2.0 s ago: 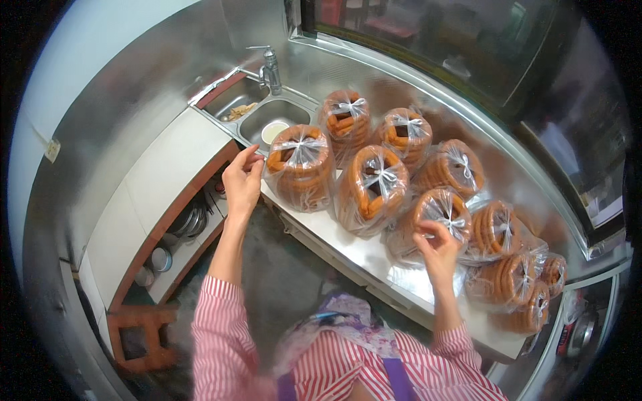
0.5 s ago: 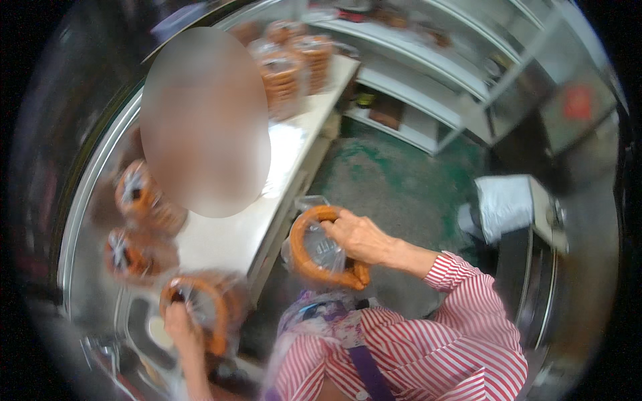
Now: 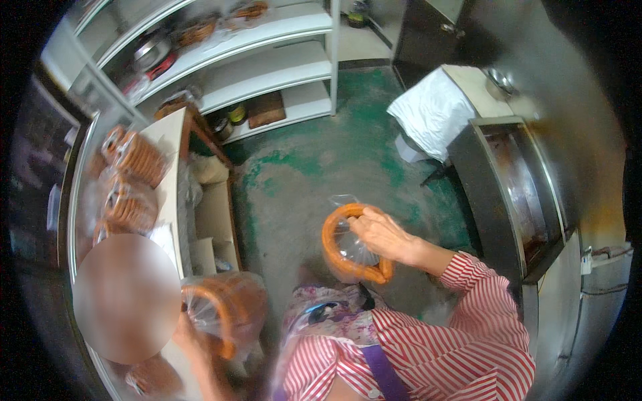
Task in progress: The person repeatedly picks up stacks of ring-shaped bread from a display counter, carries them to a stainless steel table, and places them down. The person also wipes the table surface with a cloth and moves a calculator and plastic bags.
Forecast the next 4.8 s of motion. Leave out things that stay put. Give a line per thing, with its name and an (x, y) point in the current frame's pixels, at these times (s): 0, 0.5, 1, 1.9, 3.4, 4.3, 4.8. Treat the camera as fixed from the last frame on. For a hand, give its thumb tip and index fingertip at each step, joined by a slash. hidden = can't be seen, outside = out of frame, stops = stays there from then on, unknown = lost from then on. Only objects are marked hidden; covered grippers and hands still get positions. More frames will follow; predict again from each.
bagged stack of ring bread: (225, 312) (309, 119) (369, 46) (368, 1) outside outside outside
bagged stack of ring bread: (356, 243) (421, 116) (425, 55) (399, 6) outside outside outside
left hand: (189, 319)/(186, 310) (306, 108)/(302, 110) (368, 34)/(365, 34) outside outside outside outside
right hand: (363, 235)/(352, 221) (441, 121)/(435, 110) (438, 63)/(436, 58) (407, 10)/(404, 7) outside outside outside

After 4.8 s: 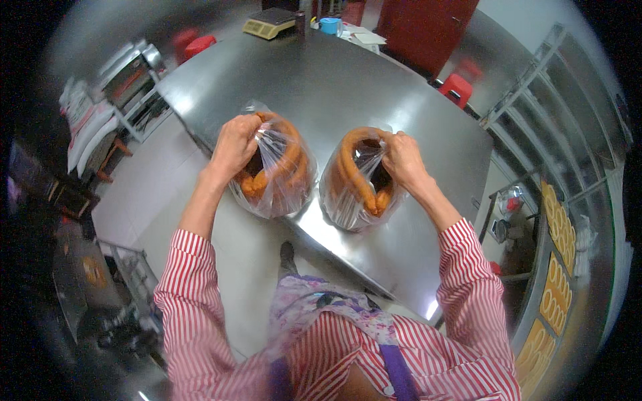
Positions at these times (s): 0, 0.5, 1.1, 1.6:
bagged stack of ring bread: (271, 165) (276, 104) (281, 95) (274, 92)
bagged stack of ring bread: (361, 177) (325, 114) (315, 103) (325, 118)
left hand: (263, 127)/(257, 129) (280, 70)/(271, 74) (272, 65)/(273, 55) (263, 170)/(260, 164)
right hand: (389, 150)/(377, 131) (345, 95)/(346, 92) (328, 88)/(329, 82) (335, 139)/(344, 132)

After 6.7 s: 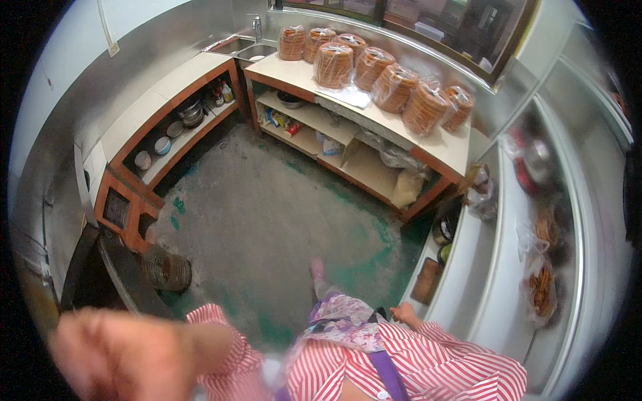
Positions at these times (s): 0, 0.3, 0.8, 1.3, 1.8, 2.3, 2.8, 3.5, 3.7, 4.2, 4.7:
bagged stack of ring bread: (292, 43) (292, 43) (292, 43) (292, 43) (291, 42) (289, 49) (271, 53) (290, 113) (301, 154) (351, 304) (423, 381)
bagged stack of ring bread: (319, 44) (319, 44) (319, 44) (319, 44) (323, 41) (309, 47) (273, 70) (226, 190) (216, 224) (276, 360) outside
right hand: (390, 308)/(394, 316) (354, 245)/(359, 246) (277, 96)/(283, 98) (315, 23)/(320, 21) (323, 27)/(325, 26) (306, 32)/(312, 26) (269, 50)/(278, 43) (209, 173)/(227, 168) (195, 214)/(214, 215) (257, 383)/(283, 397) outside

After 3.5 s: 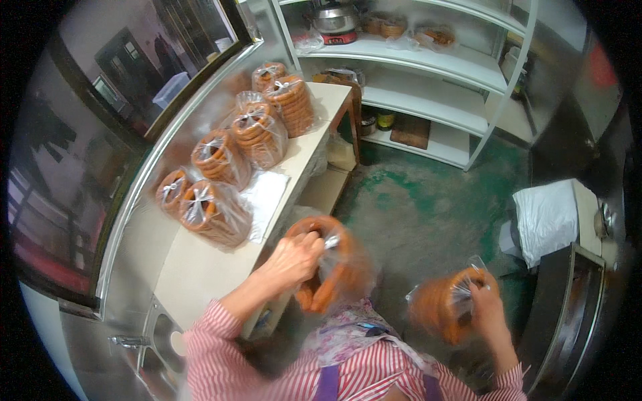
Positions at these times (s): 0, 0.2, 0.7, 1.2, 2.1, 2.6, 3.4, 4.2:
bagged stack of ring bread: (326, 264) (396, 234) (504, 169) (523, 120) (520, 73) (501, 46) (456, 18) (414, 7)
bagged stack of ring bread: (451, 305) (491, 292) (552, 201) (557, 144) (544, 85) (522, 52) (471, 14) (427, 4)
left hand: (316, 256)/(316, 250) (412, 213)/(412, 209) (522, 141)/(522, 139) (534, 98)/(535, 97) (524, 58)/(523, 57) (502, 35)/(502, 34) (456, 8)/(456, 8) outside
right hand: (476, 306)/(472, 284) (520, 287)/(519, 264) (573, 193)/(572, 177) (567, 135)/(565, 125) (549, 77)/(545, 72) (527, 44)/(523, 41) (474, 9)/(469, 7) outside

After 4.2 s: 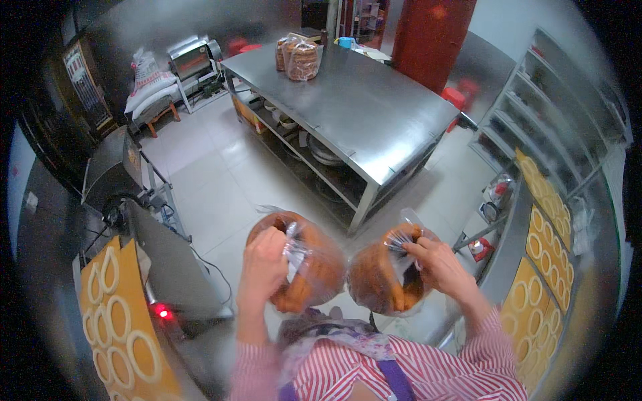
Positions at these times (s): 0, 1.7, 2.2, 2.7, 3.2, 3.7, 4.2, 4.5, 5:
bagged stack of ring bread: (296, 263) (276, 63) stops
bagged stack of ring bread: (391, 271) (306, 71) (292, 66) stops
left hand: (283, 248)/(281, 245) (272, 51)/(272, 50) (276, 49)/(274, 47) (253, 53)/(252, 50) (287, 125)/(291, 124) (260, 150)/(268, 157) (260, 120)/(264, 123) (257, 111)/(262, 115) (255, 116)/(260, 122)
right hand: (426, 268)/(410, 244) (313, 60)/(311, 59) (297, 56)/(297, 55) (322, 61)/(327, 60) (297, 161)/(293, 168) (280, 167)/(281, 175) (280, 159)/(285, 169) (276, 163)/(285, 172) (269, 168)/(270, 174)

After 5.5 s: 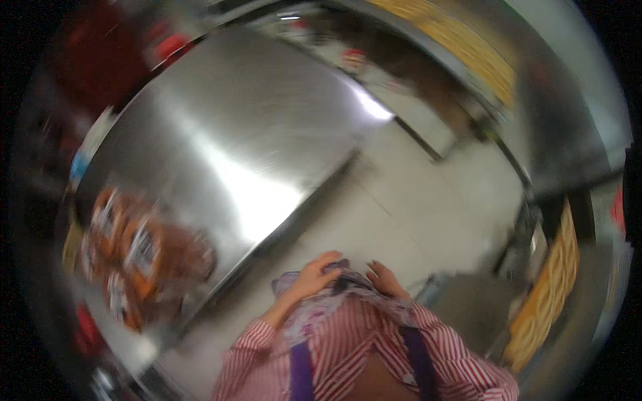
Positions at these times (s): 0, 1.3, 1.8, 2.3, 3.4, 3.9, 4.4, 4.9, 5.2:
left hand: (339, 269)/(339, 255) (478, 81)/(477, 73) (502, 119)/(500, 116) (546, 166)/(544, 167) (581, 237)/(579, 238) (582, 273)/(578, 273) (574, 306)/(571, 307) (567, 355)/(565, 357) (557, 380)/(555, 383)
right hand: (368, 272)/(370, 261) (515, 165)/(516, 165) (532, 161)/(528, 165) (550, 192)/(547, 196) (576, 246)/(574, 246) (580, 281)/(577, 280) (569, 312)/(566, 315) (559, 363)/(558, 361) (551, 385)/(548, 387)

